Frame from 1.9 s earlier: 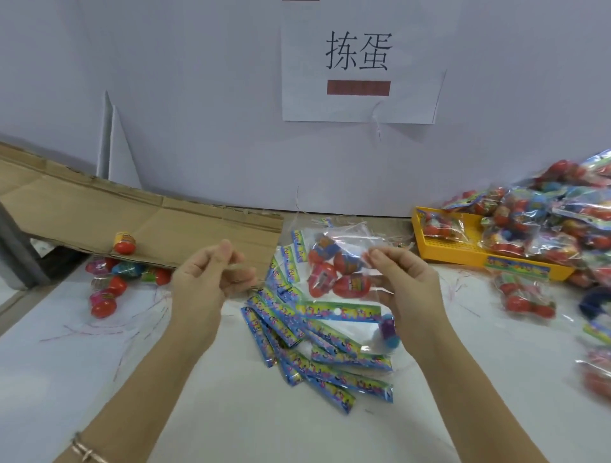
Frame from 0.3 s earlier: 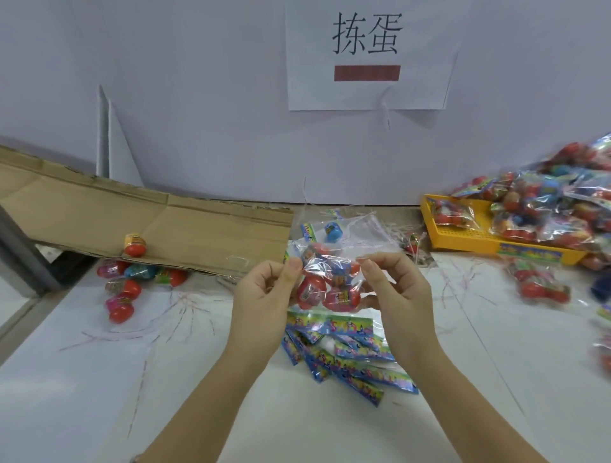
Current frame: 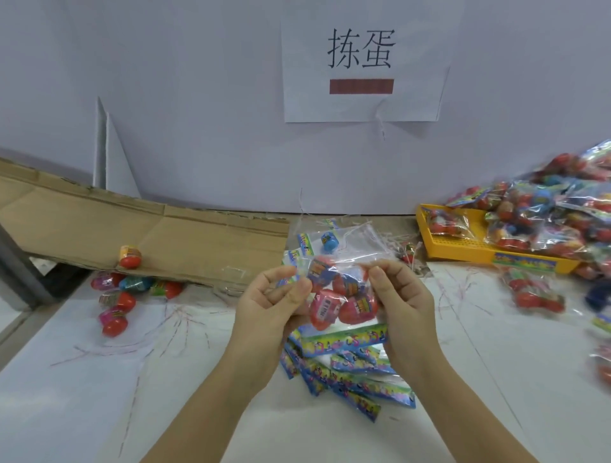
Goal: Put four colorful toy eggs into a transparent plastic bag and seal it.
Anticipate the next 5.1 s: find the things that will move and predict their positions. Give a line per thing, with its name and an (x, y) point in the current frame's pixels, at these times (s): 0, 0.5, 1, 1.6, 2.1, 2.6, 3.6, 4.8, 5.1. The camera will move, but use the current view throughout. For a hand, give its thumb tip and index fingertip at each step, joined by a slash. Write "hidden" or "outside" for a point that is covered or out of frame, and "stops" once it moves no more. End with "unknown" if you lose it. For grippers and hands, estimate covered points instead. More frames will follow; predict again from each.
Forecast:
clear plastic bag with colorful header: hidden hidden hidden (339, 325) (342, 303) (294, 268) (294, 311) (286, 278) (289, 276)

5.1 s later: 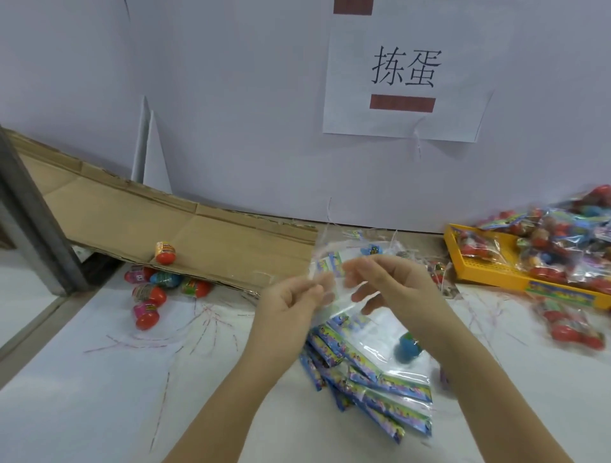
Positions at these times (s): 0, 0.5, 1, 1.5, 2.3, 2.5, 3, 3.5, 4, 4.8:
clear plastic bag with colorful header: (329, 286) (318, 277) (340, 291) (346, 292) (346, 296) (345, 298) (345, 301) (330, 309) (332, 308) (322, 296)
blue toy egg with green wrapper: (409, 347) (403, 344) (399, 277) (416, 277) (378, 278) (366, 293) (358, 294) (322, 314) (345, 298) (341, 290)
left hand: (321, 289)/(333, 272) (320, 290)/(316, 265) (346, 311)/(347, 275) (344, 314)/(348, 279) (347, 313)/(352, 272) (358, 317)/(354, 269) (361, 311)/(355, 268) (348, 311)/(348, 270) (338, 325)/(332, 301) (341, 305)/(325, 276)
right hand: (358, 265)/(341, 272) (391, 336)/(387, 327) (397, 280)/(383, 251) (391, 291)/(403, 265) (365, 287)/(378, 266) (362, 296)/(371, 280) (363, 293)/(363, 282) (333, 328)/(325, 306) (355, 307)/(355, 292) (367, 305)/(350, 291)

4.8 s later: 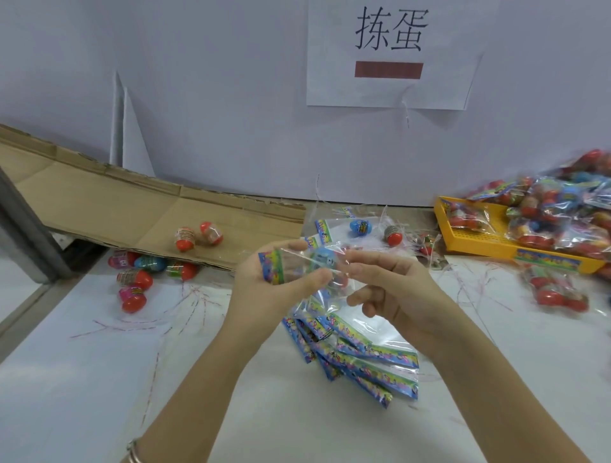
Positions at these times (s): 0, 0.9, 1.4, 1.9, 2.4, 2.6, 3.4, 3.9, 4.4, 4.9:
clear plastic bag with colorful header: (305, 269) (309, 270) (309, 270) (309, 273) (311, 276) (309, 274) (266, 246) (287, 242) (300, 246) (308, 255)
blue toy egg with green wrapper: (323, 261) (326, 262) (329, 265) (314, 267) (307, 267) (309, 261) (262, 232) (278, 233) (286, 238) (300, 244)
red toy egg with blue wrapper: (351, 246) (351, 246) (351, 246) (351, 246) (351, 246) (351, 246) (350, 240) (358, 210) (343, 231) (328, 257)
left hand: (325, 277)/(310, 250) (324, 286)/(314, 267) (325, 276)/(318, 257) (332, 276)/(314, 262) (330, 282)/(316, 264) (323, 274)/(314, 260) (274, 245)/(277, 231) (292, 255)/(291, 232) (298, 259)/(299, 237) (318, 272)/(316, 244)
right hand: (350, 275)/(335, 263) (359, 281)/(338, 258) (365, 276)/(342, 258) (357, 301)/(329, 257) (354, 296)/(324, 270) (359, 282)/(328, 256) (340, 245)/(341, 225) (364, 215)/(369, 199) (356, 245)/(348, 219) (348, 254)/(334, 243)

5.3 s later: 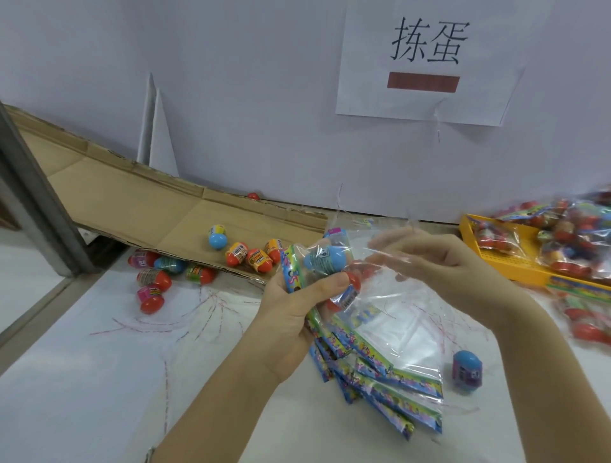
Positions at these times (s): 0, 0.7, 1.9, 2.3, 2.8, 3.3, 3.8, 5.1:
clear plastic bag with colorful header: (334, 272) (331, 270) (308, 257) (315, 272) (318, 278) (303, 266) (295, 264) (308, 264)
blue toy egg with green wrapper: (327, 260) (324, 257) (293, 249) (305, 264) (293, 274) (273, 268) (269, 264) (280, 267)
red toy egg with blue wrapper: (342, 291) (339, 286) (309, 277) (316, 292) (315, 302) (296, 292) (293, 289) (304, 293)
red toy egg with pink wrapper: hidden hidden (406, 207) (355, 250) (335, 252) (318, 246) (309, 248) (314, 239)
red toy egg with orange wrapper: hidden hidden (385, 253) (385, 253) (385, 253) (385, 253) (360, 261) (348, 238)
left hand: (347, 289)/(336, 256) (335, 275)/(330, 250) (308, 254)/(313, 237) (322, 271)/(317, 247) (327, 276)/(319, 251) (310, 261)/(307, 243) (303, 258)/(304, 241) (316, 265)/(304, 237)
right hand: (386, 259)/(359, 263) (390, 275)/(352, 257) (416, 221)/(416, 192) (358, 261)/(357, 236) (343, 265)/(343, 242) (350, 226)/(343, 216) (344, 264)/(346, 256) (355, 250)/(346, 226)

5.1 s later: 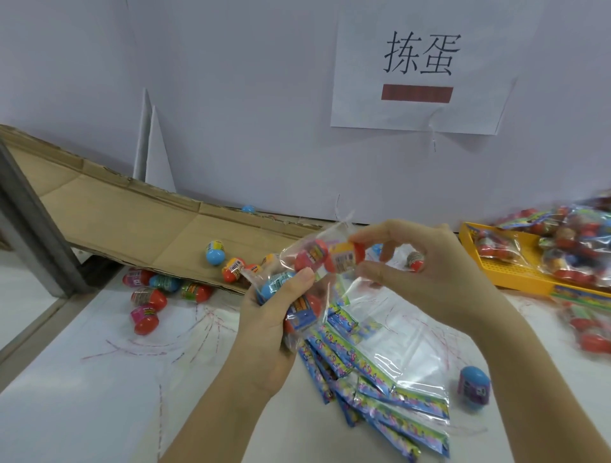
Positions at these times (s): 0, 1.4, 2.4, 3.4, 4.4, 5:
clear plastic bag with colorful header: (305, 282) (292, 273) (311, 293) (325, 320) (335, 332) (336, 333)
blue toy egg with green wrapper: (277, 285) (278, 283) (300, 317) (317, 344) (324, 354) (325, 356)
red toy egg with blue wrapper: (302, 312) (291, 302) (334, 315) (338, 346) (345, 358) (346, 360)
red toy egg with pink wrapper: (311, 256) (284, 242) (290, 283) (320, 306) (329, 318) (333, 320)
red toy egg with orange wrapper: (345, 256) (309, 259) (318, 283) (336, 312) (348, 323) (352, 325)
left hand: (313, 283)/(301, 253) (272, 257)/(300, 243) (279, 257)/(286, 252) (309, 275)/(314, 245) (319, 287)/(336, 252) (329, 287)/(332, 247)
right hand: (353, 269)/(343, 243) (361, 229)/(321, 246) (331, 252)/(331, 249) (322, 252)/(316, 248) (338, 257)/(336, 260) (373, 241)/(375, 252)

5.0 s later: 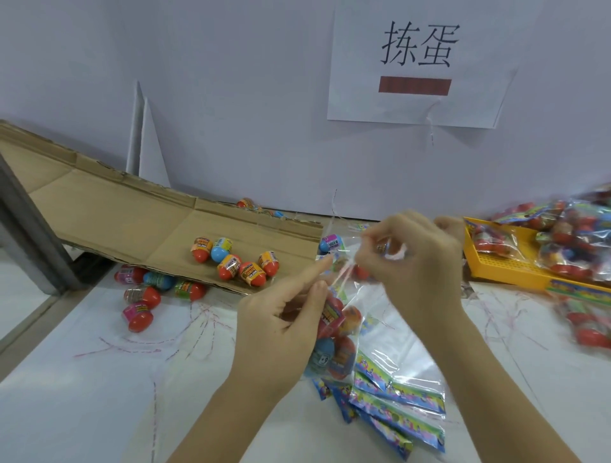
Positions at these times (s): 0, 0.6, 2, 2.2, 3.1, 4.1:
clear plastic bag with colorful header: (332, 329) (281, 303) (319, 290) (319, 291) (335, 299) (338, 293)
blue toy egg with green wrapper: (321, 352) (277, 324) (314, 315) (313, 314) (330, 317) (324, 307)
red toy egg with blue wrapper: (342, 357) (303, 323) (345, 309) (344, 310) (362, 312) (354, 307)
red toy egg with pink wrapper: (328, 316) (272, 286) (297, 279) (298, 278) (310, 282) (317, 278)
red toy egg with orange wrapper: (348, 321) (296, 290) (330, 275) (331, 274) (348, 275) (352, 279)
left hand: (324, 283)/(328, 242) (262, 258)/(261, 232) (283, 259)/(287, 251) (282, 263)/(284, 247) (319, 306)/(294, 285) (311, 304)/(302, 270)
right hand: (370, 236)/(372, 247) (421, 280)/(401, 274) (345, 250)/(338, 252) (352, 249)/(342, 245) (378, 254)/(369, 241) (383, 309)/(350, 226)

